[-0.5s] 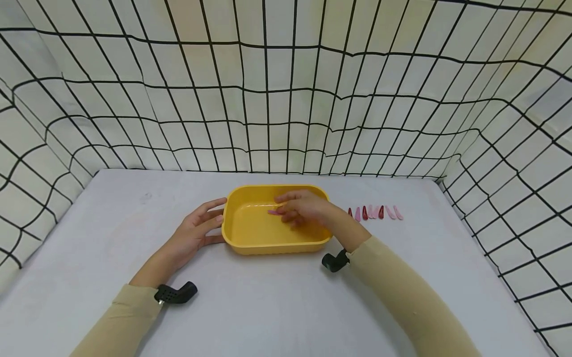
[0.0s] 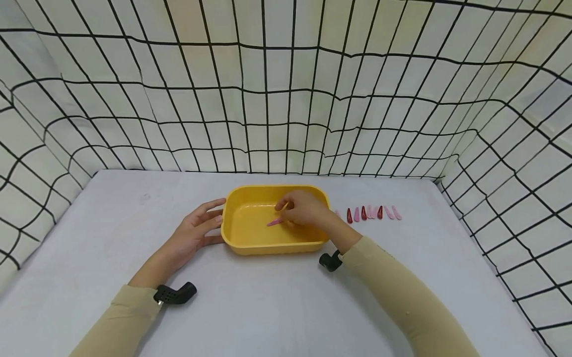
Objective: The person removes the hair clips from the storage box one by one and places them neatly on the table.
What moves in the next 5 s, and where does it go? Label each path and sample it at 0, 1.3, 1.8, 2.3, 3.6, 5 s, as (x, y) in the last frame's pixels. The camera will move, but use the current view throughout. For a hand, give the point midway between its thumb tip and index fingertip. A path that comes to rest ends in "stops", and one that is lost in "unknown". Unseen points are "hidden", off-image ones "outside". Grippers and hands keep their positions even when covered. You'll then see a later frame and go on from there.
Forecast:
pink hair clip: (275, 222) (269, 219) (278, 201) (317, 187) (400, 194) (403, 210)
right hand: (267, 215) (259, 221) (267, 205) (304, 186) (387, 193) (390, 208)

